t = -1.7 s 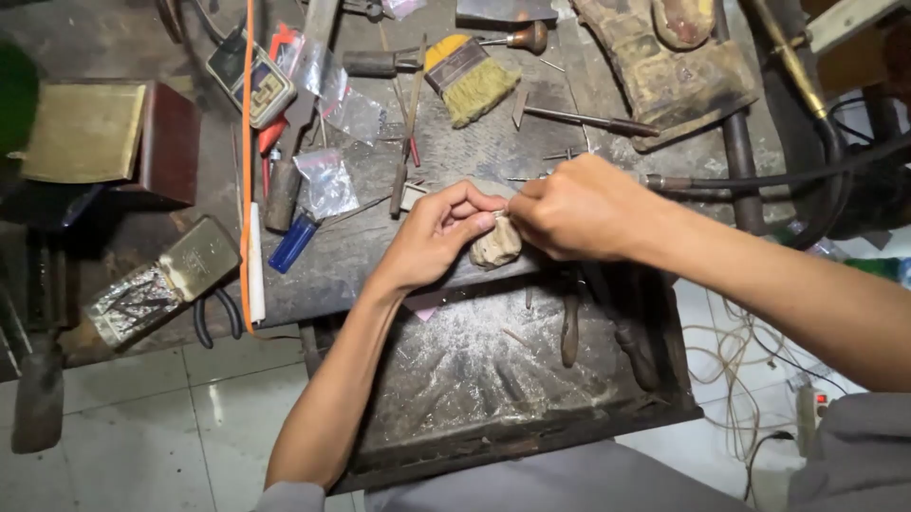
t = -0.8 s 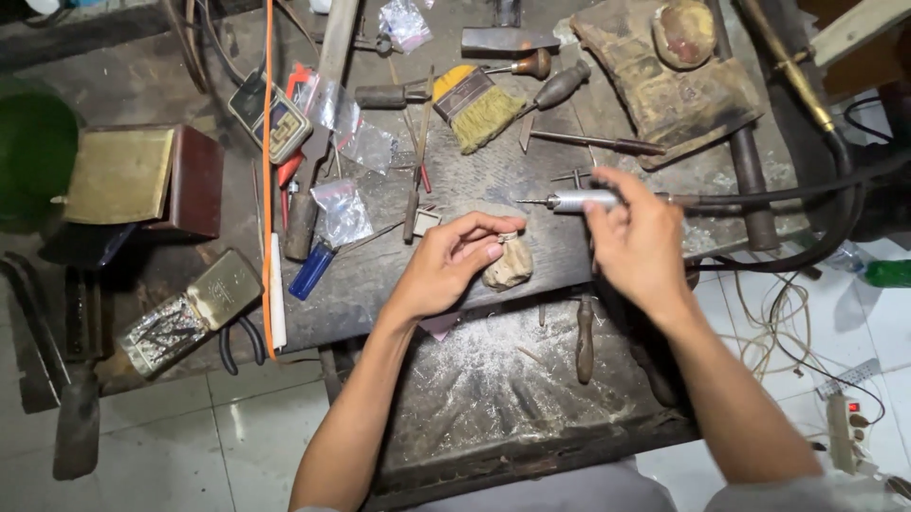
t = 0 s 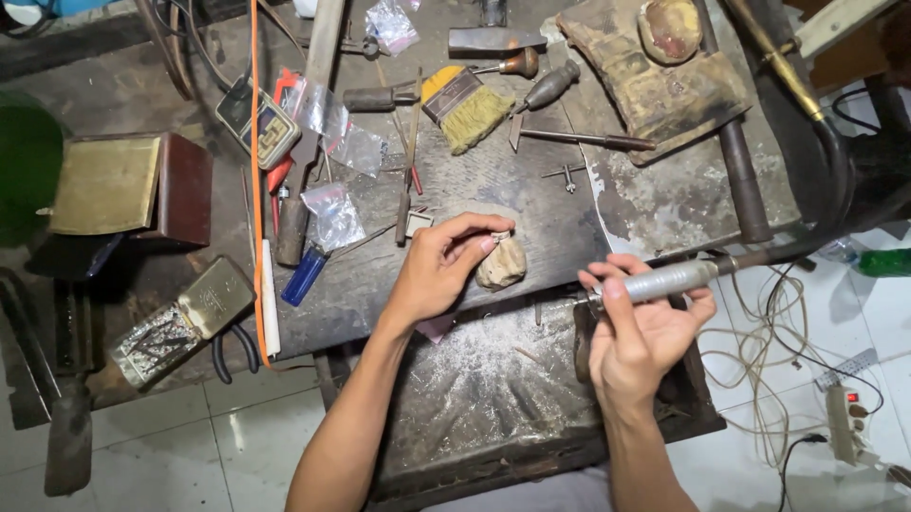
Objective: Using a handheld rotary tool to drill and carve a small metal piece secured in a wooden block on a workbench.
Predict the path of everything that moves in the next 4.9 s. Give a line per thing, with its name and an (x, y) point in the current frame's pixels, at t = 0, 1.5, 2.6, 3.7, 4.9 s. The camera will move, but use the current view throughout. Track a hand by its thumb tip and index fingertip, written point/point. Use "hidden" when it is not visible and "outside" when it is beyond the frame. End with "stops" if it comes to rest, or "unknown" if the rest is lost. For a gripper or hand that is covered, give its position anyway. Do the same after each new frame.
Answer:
silver rotary tool handpiece: (662, 282) (623, 213) (613, 233) (597, 248) (598, 246)
right hand: (616, 279)/(687, 278) (596, 202)/(637, 187) (575, 224)/(623, 209) (557, 238)/(607, 228) (562, 239)/(611, 232)

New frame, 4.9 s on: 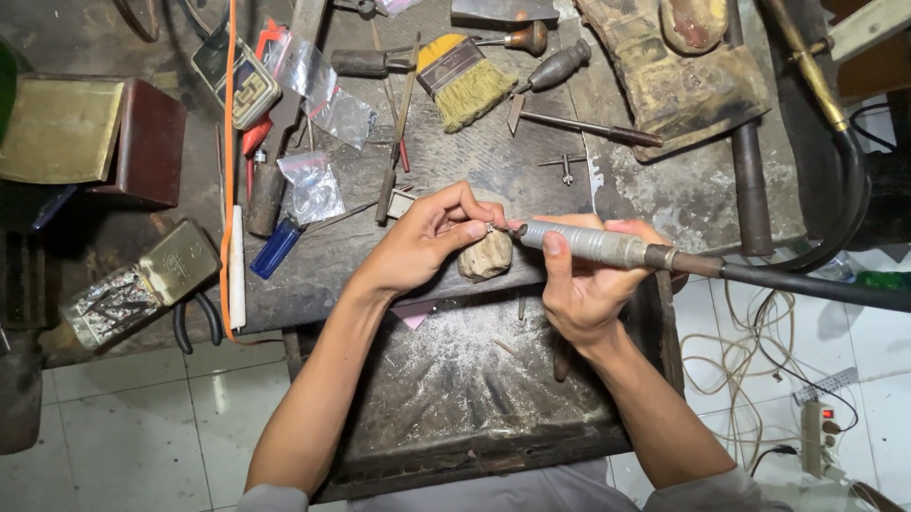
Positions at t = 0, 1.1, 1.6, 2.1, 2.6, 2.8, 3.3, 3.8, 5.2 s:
silver rotary tool handpiece: (588, 245) (587, 240) (585, 242) (585, 240) (588, 230) (588, 229) (587, 230) (618, 231) (591, 162)
right hand: (552, 233)/(604, 230) (529, 232)/(593, 224) (523, 235)/(589, 223) (527, 233)/(593, 221) (527, 226)/(584, 216) (526, 227)/(581, 213) (534, 228)/(582, 215) (573, 217)/(598, 214) (569, 156)/(612, 139)

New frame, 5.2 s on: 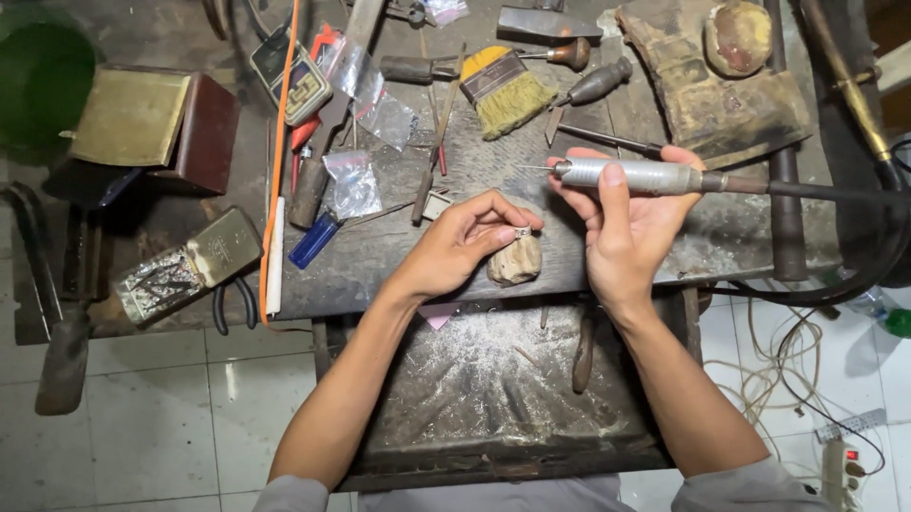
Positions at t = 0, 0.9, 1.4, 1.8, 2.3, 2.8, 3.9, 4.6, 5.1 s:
silver rotary tool handpiece: (631, 176) (649, 194) (667, 217) (668, 220) (669, 215) (619, 217) (674, 207) (643, 246) (630, 245)
small silver ring: (522, 232) (497, 220) (495, 211) (495, 211) (495, 211) hidden (525, 219) (529, 231) (529, 231)
white wax candle stick: (275, 256) (275, 256) (275, 256) (275, 256) (275, 274) (499, 219) (485, 159) stops
left hand: (517, 230)/(522, 228) (500, 226)/(506, 205) (265, 278)/(246, 270) (257, 294)/(246, 277) (276, 306)/(263, 319) (482, 255)/(471, 258) (524, 223)/(535, 211) (525, 228)/(526, 223) (524, 230)/(526, 224)
right hand: (610, 169)/(653, 155) (630, 187)/(671, 176) (652, 213)/(686, 196) (655, 215)/(691, 198) (655, 211)/(690, 192) (597, 209)/(646, 192) (648, 190)/(701, 179) (602, 236)/(655, 229) (581, 235)/(630, 231)

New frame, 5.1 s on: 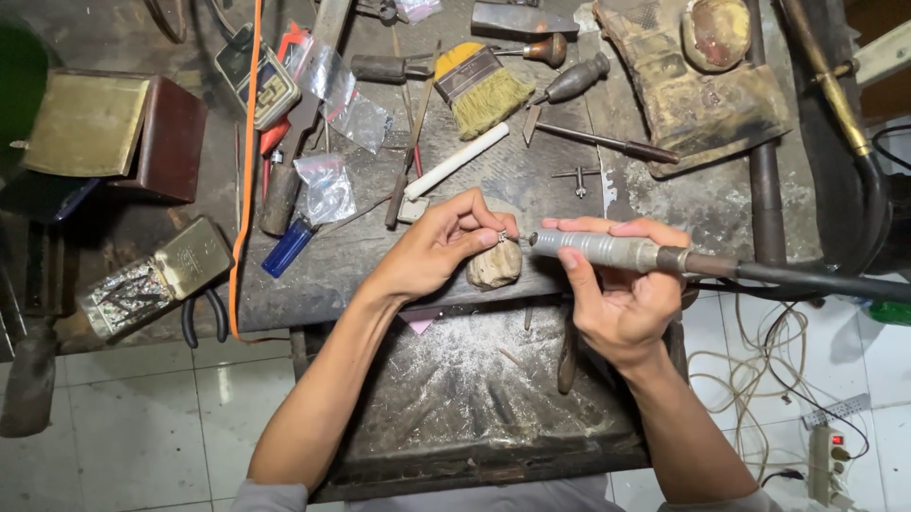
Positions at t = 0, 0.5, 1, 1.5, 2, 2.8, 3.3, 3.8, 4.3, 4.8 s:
silver rotary tool handpiece: (601, 250) (585, 245) (594, 247) (596, 259) (620, 257) (603, 256) (596, 251) (586, 259) (605, 257) (582, 267)
right hand: (551, 241)/(600, 236) (547, 238)/(592, 225) (544, 242)/(592, 226) (536, 244)/(591, 233) (576, 238)/(624, 233) (546, 244)/(594, 231) (541, 243)/(596, 229) (536, 247)/(588, 233) (552, 242)/(601, 231) (529, 257)/(583, 249)

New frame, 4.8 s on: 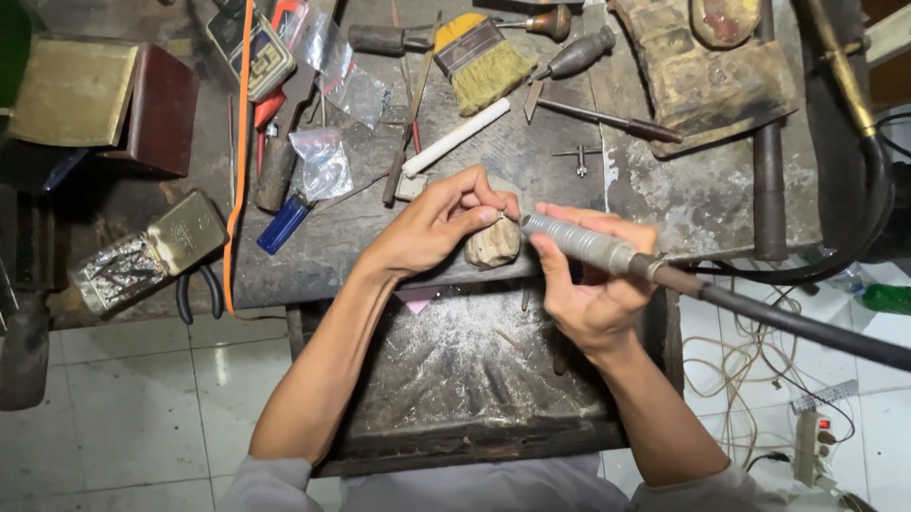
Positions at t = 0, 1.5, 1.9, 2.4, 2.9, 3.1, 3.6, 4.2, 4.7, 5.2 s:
silver rotary tool handpiece: (584, 245) (586, 239) (601, 237) (595, 239) (590, 239) (591, 238) (609, 249) (623, 243) stops
left hand: (498, 213)/(503, 206) (501, 212)/(505, 203) (498, 212)/(503, 206) (496, 212)/(499, 205) (500, 212)/(504, 205) (499, 213)/(503, 205) (498, 213)/(503, 206) (495, 205)/(502, 184) (485, 187)/(497, 170) (485, 188)/(499, 172)
right hand: (530, 234)/(585, 226) (535, 230)/(587, 220) (551, 224)/(604, 214) (537, 226)/(591, 224) (536, 228)/(588, 220) (536, 226)/(588, 219) (545, 230)/(607, 230) (559, 223)/(614, 226) (569, 223)/(622, 223) (569, 223)/(621, 226)

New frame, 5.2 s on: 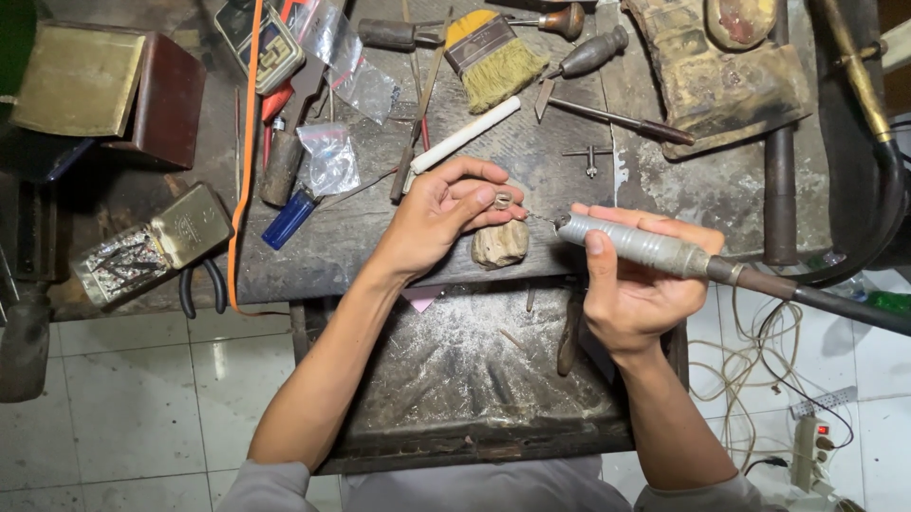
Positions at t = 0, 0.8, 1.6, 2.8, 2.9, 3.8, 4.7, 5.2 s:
silver rotary tool handpiece: (638, 246) (622, 151) (633, 171) (620, 230) (619, 230) (612, 186) (550, 130) (550, 130)
graver with dark gray handle: (594, 53) (594, 53) (594, 53) (594, 53) (594, 53) (594, 53) (570, 159) (558, 214)
left hand: (493, 187)/(507, 171) (518, 227)/(508, 180) (514, 237)/(507, 210) (500, 216)/(506, 207) (499, 216)/(506, 207) (497, 216)/(502, 207) (496, 214)/(494, 216) (497, 212)/(495, 214)
right hand: (580, 224)/(632, 228) (590, 137)/(638, 123) (603, 151)/(651, 141) (583, 213)/(633, 214) (580, 212)/(633, 213) (614, 185)/(627, 172) (551, 96)/(574, 79) (550, 227)/(527, 188)

